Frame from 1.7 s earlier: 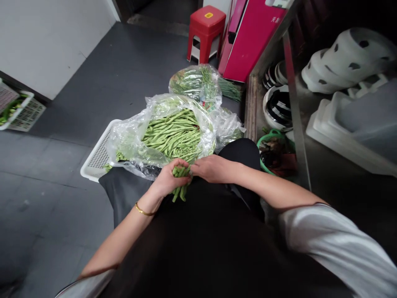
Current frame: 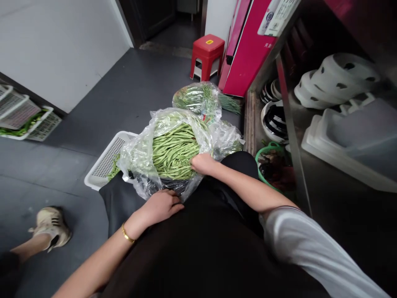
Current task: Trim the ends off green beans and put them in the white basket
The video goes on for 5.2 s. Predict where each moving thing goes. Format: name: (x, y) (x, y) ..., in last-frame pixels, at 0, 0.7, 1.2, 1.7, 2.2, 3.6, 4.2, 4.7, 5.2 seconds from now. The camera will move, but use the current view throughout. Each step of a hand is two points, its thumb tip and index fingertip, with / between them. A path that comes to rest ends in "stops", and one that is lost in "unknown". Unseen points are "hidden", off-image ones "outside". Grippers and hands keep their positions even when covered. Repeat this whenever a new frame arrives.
bunch of green bean pieces: hidden hidden (182, 159) (185, 166) (169, 174) (181, 195) (143, 185) (173, 184) (166, 178)
long green bean: hidden hidden hidden hidden hidden hidden hidden (179, 171) (168, 165)
right hand: (195, 164)/(196, 164) (169, 168)/(171, 166) (195, 173)/(193, 173) (192, 158)/(188, 158) (199, 157)/(194, 158) (191, 199)/(194, 200) (182, 175)/(184, 172) (188, 181)/(182, 180) (186, 181)/(190, 189)

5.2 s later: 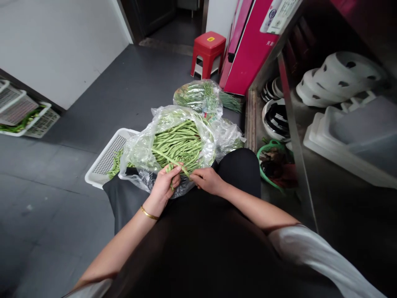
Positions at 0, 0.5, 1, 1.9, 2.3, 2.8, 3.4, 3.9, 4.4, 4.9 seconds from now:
bunch of green bean pieces: (170, 174) (176, 177) (175, 188) (172, 182) (149, 173) (173, 178) (156, 163) (162, 170) (169, 181) (173, 181)
long green bean: (171, 161) (186, 160) (191, 172) hidden hidden hidden hidden hidden hidden hidden
long green bean: hidden hidden hidden hidden hidden (186, 163) (158, 154) (164, 163) (188, 163) (187, 171)
left hand: (182, 167)/(182, 164) (186, 178)/(188, 177) (185, 182)/(184, 183) (180, 187)/(175, 188) (156, 173)/(157, 170) (180, 167)/(183, 171) (170, 159)/(169, 157) (174, 166)/(175, 163) (180, 173)/(179, 178) (183, 172)/(183, 175)
right hand: (190, 176)/(193, 184) (190, 173)/(189, 169) (193, 165)/(197, 170) (191, 198)/(197, 202) (181, 166)/(181, 165) (189, 160)/(188, 160) (188, 184)/(192, 190) (206, 148)/(202, 154) (193, 148)/(196, 151) (185, 166)/(189, 166)

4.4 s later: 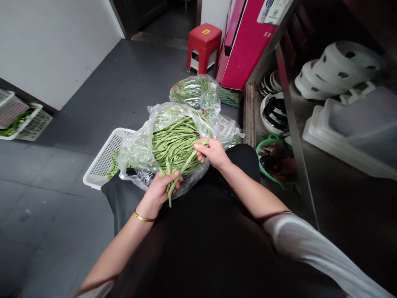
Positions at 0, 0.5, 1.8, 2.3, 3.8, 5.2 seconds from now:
bunch of green bean pieces: (169, 180) (173, 180) (177, 183) (172, 180) (170, 180) (171, 176)
long green bean: hidden hidden hidden hidden (187, 142) (198, 176)
left hand: (181, 172)/(179, 177) (183, 171)/(183, 174) (185, 182)/(183, 178) (183, 184)/(180, 180) (184, 176)/(185, 173) (179, 164)/(178, 171)
right hand: (193, 146)/(196, 149) (185, 165)/(188, 165) (185, 177)/(189, 180) (189, 181)/(189, 182) (185, 142)/(186, 144) (183, 186)/(182, 186)

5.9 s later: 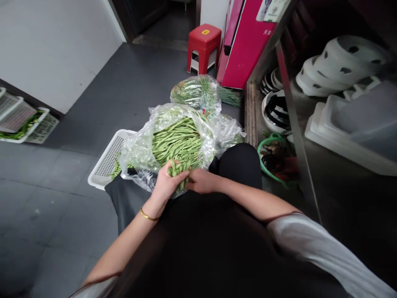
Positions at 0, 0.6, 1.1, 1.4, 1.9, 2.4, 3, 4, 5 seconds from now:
bunch of green bean pieces: (178, 172) (177, 172) (77, 149) hidden hidden hidden hidden hidden hidden
bunch of green bean pieces: hidden hidden hidden hidden hidden (174, 155) (181, 163) (184, 169) (165, 174)
left hand: (186, 172)/(177, 166) (184, 176)/(180, 176) (89, 150)/(67, 146) (92, 155)/(85, 144) (187, 165)/(194, 172) (185, 165)/(184, 164) (187, 173)/(188, 170) (187, 169)/(184, 175) (164, 171)/(171, 179)
right hand: (186, 186)/(191, 187) (185, 168)/(187, 170) (184, 157)/(183, 156) (180, 168)/(177, 166) (182, 156)/(182, 155) (199, 165)/(192, 161) (198, 184)/(196, 179) (185, 174)/(193, 173) (190, 182)/(193, 181)

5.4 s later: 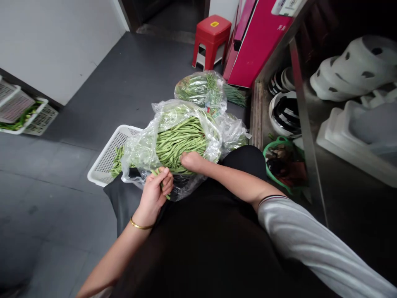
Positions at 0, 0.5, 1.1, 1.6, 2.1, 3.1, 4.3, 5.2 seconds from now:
bunch of green bean pieces: (161, 180) (176, 176) (177, 178) (180, 191) (187, 188) (172, 181) (177, 177) (184, 192)
long green bean: hidden (177, 155) (176, 161) (200, 165) hidden hidden hidden hidden
left hand: (170, 170)/(168, 178) (186, 166)/(185, 167) (184, 168)/(189, 169) (184, 175)/(186, 186) (198, 192)/(192, 199) (182, 174)/(183, 179) (186, 167)/(183, 167) (193, 182)/(194, 189)
right hand: (185, 160)/(184, 160) (198, 174)/(197, 174) (194, 203)/(198, 203) (199, 168)/(201, 167) (200, 190)/(204, 189) (194, 146)/(196, 148) (197, 180)/(200, 182) (189, 172)/(193, 173)

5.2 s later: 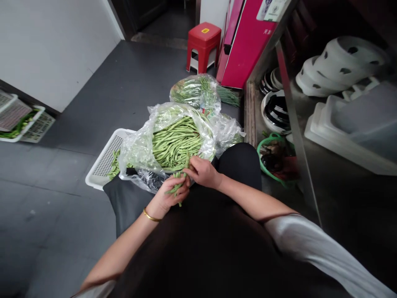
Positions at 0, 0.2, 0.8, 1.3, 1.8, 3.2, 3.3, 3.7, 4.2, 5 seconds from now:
bunch of green bean pieces: (177, 187) (170, 180) (176, 189) (174, 173) (168, 175) (171, 181) (168, 177) (175, 176) (168, 169) (176, 182)
long green bean: hidden hidden hidden hidden hidden (192, 154) (208, 154) (193, 161) hidden hidden
left hand: (186, 177)/(188, 184) (179, 168)/(179, 174) (189, 195)/(185, 198) (181, 170)/(180, 176) (178, 168)/(179, 169) (179, 173)/(181, 180) (174, 167)/(175, 174) (188, 174)/(184, 173) (175, 166)/(169, 159) (186, 180)/(184, 178)
right hand: (183, 168)/(187, 169) (188, 168)/(192, 166) (192, 191)/(197, 194) (179, 160)/(185, 169) (190, 144)/(192, 143) (199, 145)/(199, 148) (198, 157)/(200, 157) (184, 166)/(185, 167) (177, 181)/(187, 187) (194, 179)/(196, 184)

